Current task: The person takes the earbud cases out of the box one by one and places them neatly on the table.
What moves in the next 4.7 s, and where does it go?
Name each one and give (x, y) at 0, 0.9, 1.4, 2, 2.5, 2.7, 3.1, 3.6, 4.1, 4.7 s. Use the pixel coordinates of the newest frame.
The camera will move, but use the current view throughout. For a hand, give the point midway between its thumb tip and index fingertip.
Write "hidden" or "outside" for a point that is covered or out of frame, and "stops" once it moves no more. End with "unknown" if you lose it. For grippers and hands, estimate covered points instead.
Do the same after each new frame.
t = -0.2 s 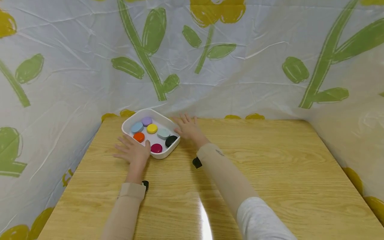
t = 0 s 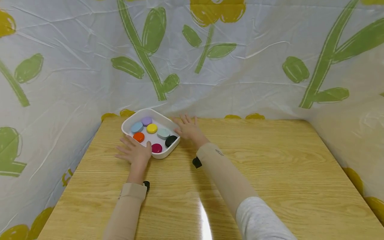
white plastic box: (151, 134) (154, 139) (158, 146) (158, 148) (159, 147) (160, 147) (160, 148) (159, 155) (161, 166) (164, 175)
yellow round earbud case: (152, 129) (158, 133) (164, 140) (166, 141) (165, 141) (166, 141) (166, 142) (169, 149) (172, 158) (175, 166)
lavender round earbud case: (147, 121) (156, 123) (166, 129) (167, 131) (168, 131) (168, 131) (168, 131) (173, 138) (177, 147) (180, 155)
pale mint oval earbud case: (163, 133) (167, 140) (169, 151) (169, 153) (170, 154) (170, 154) (169, 154) (170, 163) (172, 174) (175, 184)
black oval earbud case: (171, 141) (171, 151) (168, 163) (168, 166) (168, 166) (169, 166) (168, 167) (166, 177) (167, 191) (170, 202)
magenta round earbud case: (157, 148) (153, 156) (151, 162) (151, 164) (151, 164) (151, 164) (151, 164) (149, 171) (150, 181) (152, 191)
orange round earbud case: (139, 137) (142, 138) (148, 141) (149, 142) (149, 142) (149, 142) (149, 142) (152, 147) (155, 155) (157, 162)
light blue oval earbud case: (137, 127) (144, 127) (153, 131) (155, 132) (155, 132) (155, 132) (155, 132) (161, 137) (164, 145) (166, 152)
right hand: (179, 123) (183, 135) (184, 149) (184, 145) (183, 135) (183, 135) (184, 136) (187, 146) (191, 157) (195, 166)

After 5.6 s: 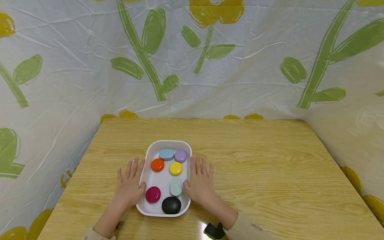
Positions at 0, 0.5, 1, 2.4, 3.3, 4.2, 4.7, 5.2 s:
yellow round earbud case: (176, 169) (176, 169) (173, 170) (172, 168) (205, 152) (207, 153) stops
right hand: (195, 168) (182, 158) (175, 170) (175, 168) (208, 153) (208, 154) (188, 149) (178, 157)

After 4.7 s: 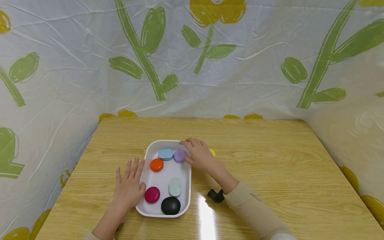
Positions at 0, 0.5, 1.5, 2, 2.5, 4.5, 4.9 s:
lavender round earbud case: (179, 156) hidden hidden hidden (193, 145) hidden (229, 156)
right hand: (188, 150) (178, 157) (182, 160) (179, 163) (197, 146) (213, 150) (185, 167)

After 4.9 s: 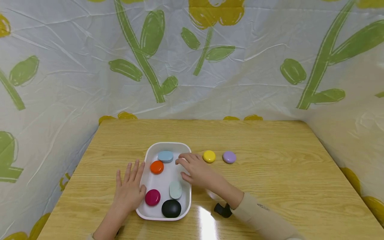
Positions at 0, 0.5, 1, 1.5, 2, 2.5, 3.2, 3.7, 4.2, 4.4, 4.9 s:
pale mint oval earbud case: (175, 190) (175, 190) (174, 192) (173, 185) (208, 155) (244, 153) (246, 156) (247, 157) stops
right hand: (185, 169) (173, 190) (178, 198) (176, 187) (210, 154) (247, 151) (251, 156) (243, 148) (196, 175) (183, 195) (174, 216)

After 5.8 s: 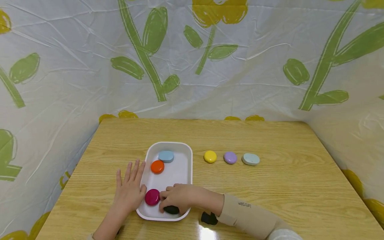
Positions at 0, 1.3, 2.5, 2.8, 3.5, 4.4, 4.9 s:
black oval earbud case: (172, 209) (268, 150) (270, 159) (271, 160) stops
right hand: (176, 215) (270, 147) (276, 156) (261, 142) (176, 168) (159, 205) (158, 204)

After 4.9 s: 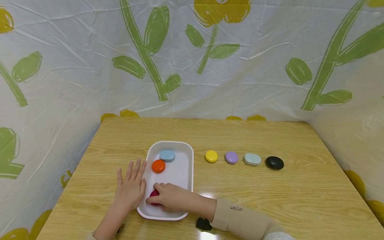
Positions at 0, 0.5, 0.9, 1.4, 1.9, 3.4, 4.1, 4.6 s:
magenta round earbud case: (155, 197) (167, 180) (202, 161) (211, 169) stops
orange round earbud case: (158, 166) (158, 166) (158, 166) (158, 166) (158, 166) (156, 165) (159, 169) (172, 166)
right hand: (159, 204) (170, 188) (202, 166) (213, 173) (214, 173) (162, 173) (163, 176) (175, 173)

